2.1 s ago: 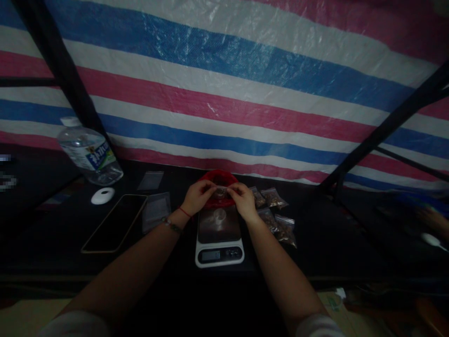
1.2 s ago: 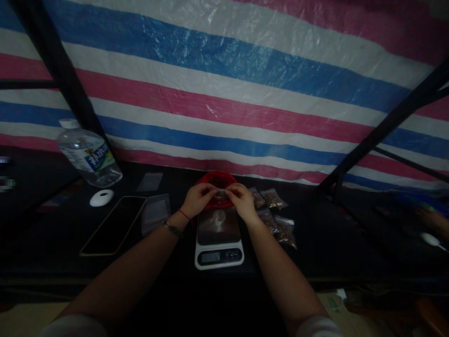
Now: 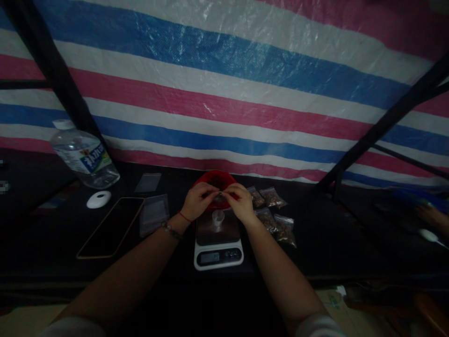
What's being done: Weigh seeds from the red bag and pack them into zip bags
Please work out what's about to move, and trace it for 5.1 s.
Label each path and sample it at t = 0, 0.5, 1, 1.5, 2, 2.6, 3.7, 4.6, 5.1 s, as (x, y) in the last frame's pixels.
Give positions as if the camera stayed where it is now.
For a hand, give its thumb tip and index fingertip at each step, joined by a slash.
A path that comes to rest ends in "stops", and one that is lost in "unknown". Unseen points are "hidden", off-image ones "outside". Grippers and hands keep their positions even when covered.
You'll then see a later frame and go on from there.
small zip bag filled with seeds: (220, 198) (227, 196) (258, 190) (256, 192) stops
clear empty zip bag: hidden hidden hidden (156, 208) (164, 207) (162, 212) (222, 182) (216, 187) (218, 190)
left hand: (218, 193)/(218, 193) (215, 191)/(218, 189) (202, 180)/(205, 177) (159, 227)/(163, 221) (171, 227)/(173, 222) (166, 225)/(167, 219) (224, 190)/(218, 184) (225, 194)/(220, 194) (224, 195)/(220, 194)
right hand: (224, 193)/(223, 195) (235, 186)/(231, 187) (258, 184)/(258, 178) (249, 184)/(243, 181) (217, 216)/(214, 204) (223, 207)/(219, 200) (226, 197)/(223, 185) (223, 199)/(219, 188) (227, 195)/(221, 195)

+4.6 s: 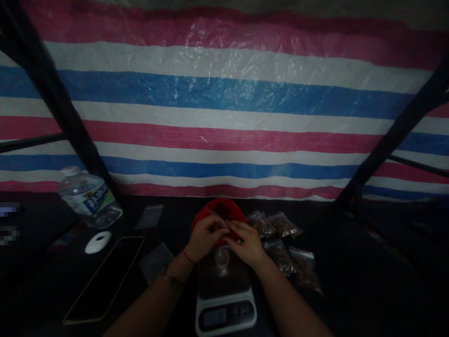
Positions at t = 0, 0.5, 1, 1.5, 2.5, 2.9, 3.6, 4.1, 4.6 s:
clear empty zip bag: (219, 221) (221, 224) (227, 225) (224, 213) (180, 198) (197, 213) (194, 216) (196, 213) (197, 212)
small clear measuring cup: (222, 258) (222, 258) (222, 258) (222, 258) (223, 255) (241, 224) hidden hidden hidden
red plastic bag of seeds: (220, 213) (220, 213) (220, 213) (220, 213) (220, 213) (220, 213) (219, 224) stops
left hand: (229, 230)/(223, 229) (228, 230)/(224, 229) (229, 230)/(226, 222) (224, 236)/(232, 226) (190, 199)/(183, 195) (206, 219)/(200, 213) (200, 219)/(198, 216) (204, 217)/(201, 212) (202, 214)/(202, 214)
right hand: (227, 235)/(222, 223) (231, 231)/(225, 231) (240, 225)/(234, 223) (231, 229)/(229, 217) (220, 268)/(211, 250) (238, 230)/(231, 228) (237, 215)/(232, 212) (238, 220)/(234, 221) (240, 212)/(238, 209)

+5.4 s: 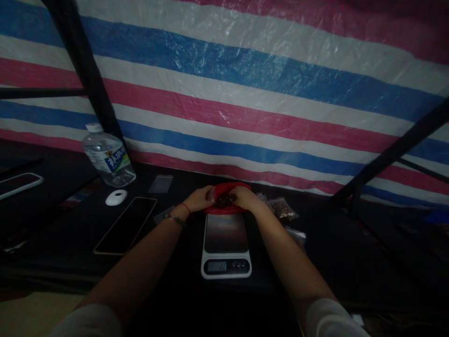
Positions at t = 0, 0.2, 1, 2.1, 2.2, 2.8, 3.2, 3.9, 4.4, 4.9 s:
clear empty zip bag: (210, 194) (210, 193) (207, 188) (201, 181) (201, 181) (206, 186) (213, 190) (215, 193) (202, 186) (206, 191)
small clear measuring cup: (232, 198) (227, 199) (224, 194) (234, 193) (235, 194) (232, 209) (227, 219) stops
left hand: (215, 202)/(217, 190) (214, 202)/(216, 190) (216, 194)/(214, 184) (210, 187)/(202, 175) (211, 187)/(202, 175) (215, 192)/(210, 181) (220, 197)/(217, 180) (222, 203)/(223, 183) (211, 189)/(208, 183) (213, 195)/(212, 193)
right hand: (234, 201)/(229, 202) (227, 204)/(222, 200) (222, 199)/(221, 191) (232, 198)/(233, 183) (233, 200)/(235, 184) (231, 217)/(227, 204) (235, 200)/(228, 192) (216, 197)/(215, 196) (250, 195)/(246, 193) (248, 207)/(244, 205)

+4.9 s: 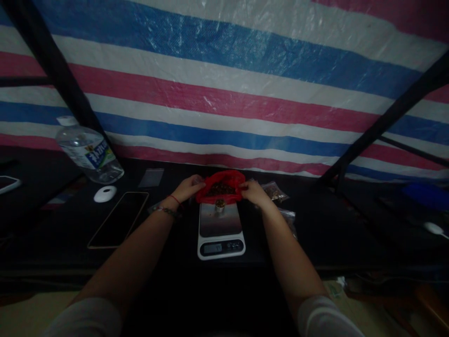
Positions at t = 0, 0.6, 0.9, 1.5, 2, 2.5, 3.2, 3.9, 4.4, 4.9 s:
clear empty zip bag: (198, 181) (189, 173) (190, 173) (190, 172) (191, 172) (189, 172) stops
left hand: (205, 184)/(204, 183) (198, 176)/(193, 170) (198, 176)/(194, 171) (198, 176)/(194, 171) (200, 178)/(194, 169) (198, 175)/(193, 170) stops
right hand: (240, 193)/(236, 192) (221, 189)/(216, 189) (214, 195)/(209, 193) (218, 190)/(213, 189) (238, 177)/(230, 171) (245, 183)/(243, 177) (226, 201)/(226, 200) (225, 198)/(227, 199) (229, 190)/(227, 192) (231, 190)/(226, 189)

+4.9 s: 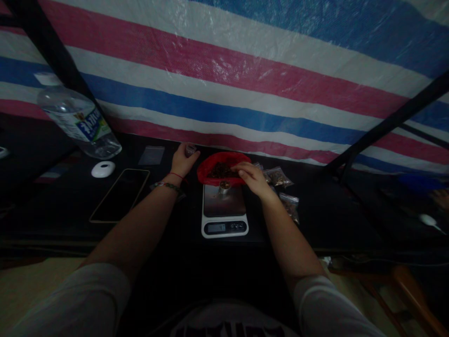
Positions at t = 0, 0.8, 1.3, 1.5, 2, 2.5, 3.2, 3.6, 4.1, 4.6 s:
clear empty zip bag: (190, 150) (203, 159) (195, 152) (193, 151) (195, 151) (194, 151) (202, 159) (193, 155) (195, 155) (192, 154)
small clear measuring cup: (224, 187) (224, 187) (226, 185) (236, 174) (249, 167) (248, 167) (244, 171) (241, 170) (242, 169) (246, 166)
left hand: (199, 153)/(194, 148) (212, 169)/(210, 157) (205, 158)/(200, 149) (202, 155)/(196, 147) (203, 157)/(199, 148) (202, 156)/(198, 148) (207, 168)/(207, 157) (198, 160)/(195, 154) (205, 160)/(197, 154) (199, 159)/(196, 156)
right hand: (238, 172)/(231, 170) (241, 167)/(232, 166) (223, 192)/(216, 173) (233, 181)/(229, 161) (241, 171)/(244, 153) (241, 172)/(244, 153) (237, 175)/(238, 156) (235, 175)/(237, 155) (236, 174)/(239, 153) (239, 171)/(244, 150)

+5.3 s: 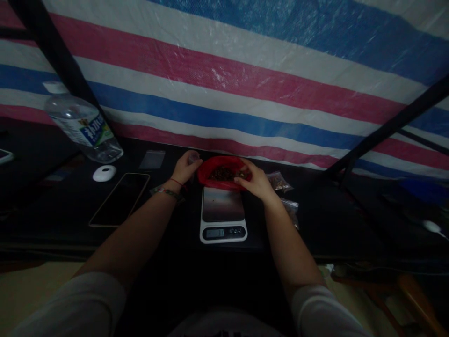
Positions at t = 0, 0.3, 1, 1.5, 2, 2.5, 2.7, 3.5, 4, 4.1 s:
clear empty zip bag: (193, 157) (194, 159) (187, 153) (187, 153) (189, 154) (193, 156) (192, 156) (197, 159) (224, 177) (223, 178)
small clear measuring cup: (243, 174) (232, 183) (226, 194) (226, 195) (226, 195) (226, 195) (226, 195) (230, 179) (236, 172) (236, 175)
left hand: (201, 161)/(199, 156) (202, 163)/(200, 159) (198, 157)/(190, 152) (198, 155)/(190, 150) (199, 158)/(192, 150) (201, 160)/(196, 153) (201, 160)/(196, 153) (207, 163)/(201, 152) (232, 185)/(232, 170) (233, 186)/(232, 171)
right hand: (237, 180)/(239, 158) (228, 190)/(225, 167) (228, 192)/(224, 171) (238, 173)/(234, 167) (240, 171)/(236, 168) (241, 171)/(237, 168) (241, 171)/(236, 169) (230, 187)/(226, 171) (234, 179)/(241, 165) (232, 182)/(236, 170)

